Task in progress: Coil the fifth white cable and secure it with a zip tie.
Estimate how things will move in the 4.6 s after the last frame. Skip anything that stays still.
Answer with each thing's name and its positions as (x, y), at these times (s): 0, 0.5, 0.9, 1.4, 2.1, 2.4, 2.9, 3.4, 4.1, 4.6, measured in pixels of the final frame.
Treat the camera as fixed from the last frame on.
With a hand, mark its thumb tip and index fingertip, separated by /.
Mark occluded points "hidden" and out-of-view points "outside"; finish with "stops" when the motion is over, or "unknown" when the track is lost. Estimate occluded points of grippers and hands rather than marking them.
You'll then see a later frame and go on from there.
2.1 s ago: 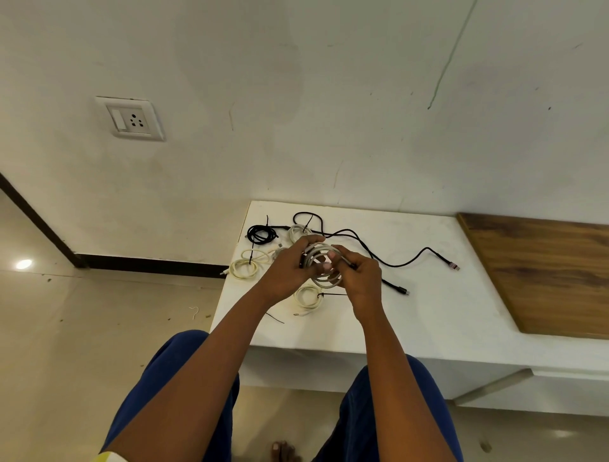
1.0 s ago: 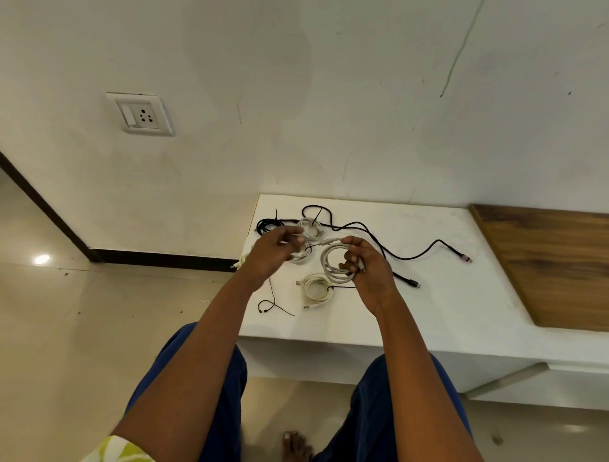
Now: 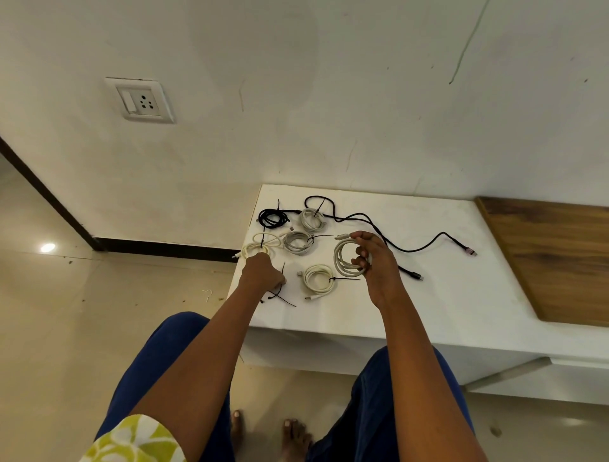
grey-white cable: (350, 257) (340, 276) (341, 265) (348, 251) (348, 249) (336, 248) (336, 250) (348, 250) (339, 259) (338, 261)
black zip tie: (282, 275) (316, 229) (326, 225) (325, 257) (330, 252) hidden hidden hidden (337, 225) (341, 228)
left hand: (284, 280)/(274, 279) (317, 233)/(315, 237) (329, 239)/(329, 238) (335, 246)/(334, 248) (338, 246)/(336, 252) (330, 244)/(332, 250) (332, 242)/(332, 249) (341, 244)/(343, 244) (340, 231)/(338, 227) (333, 229)/(335, 222)
right hand: (355, 243)/(352, 236) (329, 249)/(326, 256) (338, 243)/(336, 241) (339, 235)/(339, 234) (362, 235)/(360, 229) (351, 238)/(351, 233) (344, 239)/(332, 239) (355, 233)/(352, 235) (347, 235)/(339, 238) (343, 238)/(333, 240)

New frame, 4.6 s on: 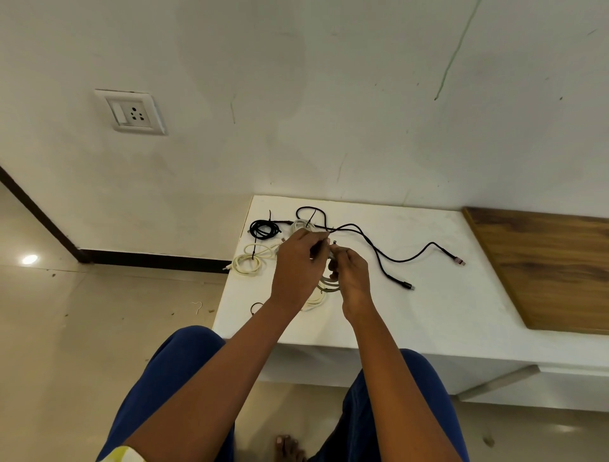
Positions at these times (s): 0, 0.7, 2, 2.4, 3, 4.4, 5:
black zip tie: (332, 242) (334, 241) (332, 242) (329, 243) (331, 240) (322, 255) (317, 239)
left hand: (324, 240)/(327, 233) (326, 247)/(330, 242) (326, 246)/(326, 243) (324, 244)/(326, 240) (329, 246)/(330, 237) (319, 239)/(322, 238) (314, 225)/(317, 225)
right hand: (335, 249)/(325, 251) (334, 245)/(328, 253) (332, 246)/(324, 252) (331, 244)/(323, 251) (330, 243)/(326, 243) (323, 248)/(319, 251) (323, 245)/(316, 251)

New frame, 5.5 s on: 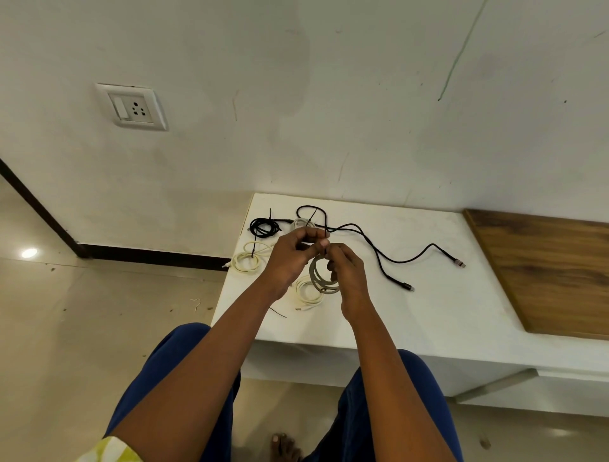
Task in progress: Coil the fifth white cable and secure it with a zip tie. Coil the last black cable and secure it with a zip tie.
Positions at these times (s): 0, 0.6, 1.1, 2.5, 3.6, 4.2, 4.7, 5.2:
grey-white cable: (324, 273) (327, 277) (356, 270) (356, 280) stops
black zip tie: (324, 241) (329, 241) (371, 253) (371, 268) stops
black cable with pink plug: (368, 240) (368, 240) (368, 240) (368, 196) (363, 176) (351, 192) (366, 175) (377, 184)
left hand: (326, 241)/(325, 235) (330, 245)/(327, 236) (340, 262)/(341, 262) (343, 224)/(346, 199) (331, 186)/(335, 179) (332, 204)/(332, 193) (321, 176)/(319, 160) (310, 168)/(319, 149)
right hand: (327, 246)/(322, 253) (334, 254)/(327, 254) (368, 272)/(361, 271) (388, 208)/(381, 202) (426, 212)/(418, 199) (394, 224)/(393, 212) (413, 239)/(408, 227) (407, 264)/(395, 245)

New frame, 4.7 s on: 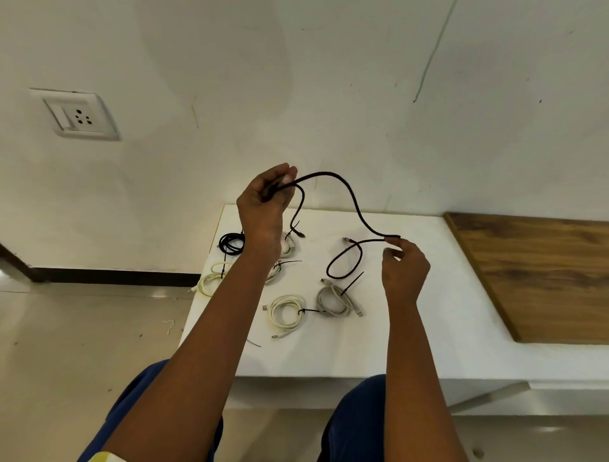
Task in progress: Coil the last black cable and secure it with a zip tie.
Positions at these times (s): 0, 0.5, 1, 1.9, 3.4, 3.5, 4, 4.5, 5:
black cable with pink plug: (341, 186) (351, 198) (303, 267) (309, 273) (264, 314) (264, 314) (307, 322) (271, 274) (261, 304)
left hand: (290, 189)/(287, 172) (274, 182)/(282, 161) (275, 233)/(290, 212) (235, 266)/(248, 258) (198, 250)/(217, 253) (224, 253)/(241, 260) (286, 278)/(295, 306) (237, 250)/(226, 251) (182, 252)/(200, 256)
right hand: (394, 252)/(389, 239) (390, 280)/(375, 259) (321, 229)/(300, 250) (356, 282)/(344, 269) (265, 308)/(263, 317) (268, 303)/(262, 313) (293, 280)/(303, 292) (292, 275)/(282, 295) (275, 307)/(270, 314)

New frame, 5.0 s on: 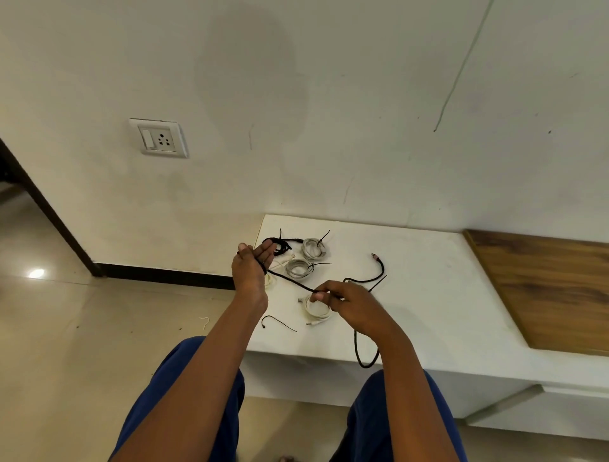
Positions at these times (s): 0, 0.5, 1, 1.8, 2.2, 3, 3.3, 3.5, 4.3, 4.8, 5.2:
black cable with pink plug: (305, 287) (328, 277) (328, 267) (293, 253) (286, 246) (312, 274) (332, 285) (335, 285) (293, 248) (293, 256) (292, 250)
left hand: (242, 245)/(257, 249) (314, 265)/(324, 285) (316, 252)/(312, 258) (251, 239)/(252, 239) (244, 238)/(243, 235) (297, 256)/(300, 262) (323, 271)/(332, 276) (330, 269)/(344, 288) (272, 225)/(279, 227) (274, 231)/(289, 237) (282, 234)/(287, 235)
right hand: (315, 292)/(310, 298) (339, 266)/(333, 280) (340, 260)/(335, 278) (342, 268)/(337, 270) (350, 261)/(337, 271) (326, 281)/(322, 300) (347, 259)/(340, 280) (365, 252)/(356, 273) (336, 267)/(329, 280) (324, 279)/(314, 281) (327, 288)/(316, 297)

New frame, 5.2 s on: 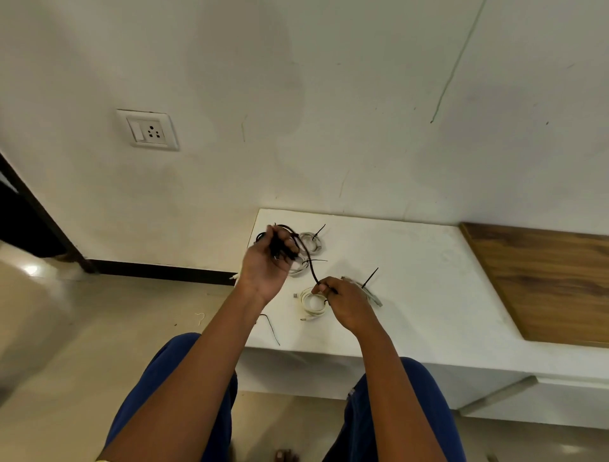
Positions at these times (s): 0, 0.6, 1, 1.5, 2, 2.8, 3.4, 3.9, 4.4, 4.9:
black cable with pink plug: (286, 245) (275, 259) (323, 276) (332, 269) (277, 253) (334, 280) (321, 263) (321, 268) (330, 269) (333, 275)
left hand: (276, 228)/(280, 230) (262, 235)/(277, 239) (320, 256)/(329, 273) (319, 243)/(324, 251) (259, 231)/(273, 230) (336, 255)/(341, 281) (311, 239)/(321, 261) (317, 246)/(324, 269) (318, 241)/(333, 263) (324, 247)/(333, 263)
right hand: (322, 283)/(311, 292) (309, 282)/(300, 295) (347, 257)/(335, 268) (340, 260)/(329, 259) (322, 283)/(314, 291) (346, 259)/(341, 261) (334, 260)/(320, 261) (320, 275)/(322, 262) (345, 282)/(333, 261) (345, 258)/(327, 258)

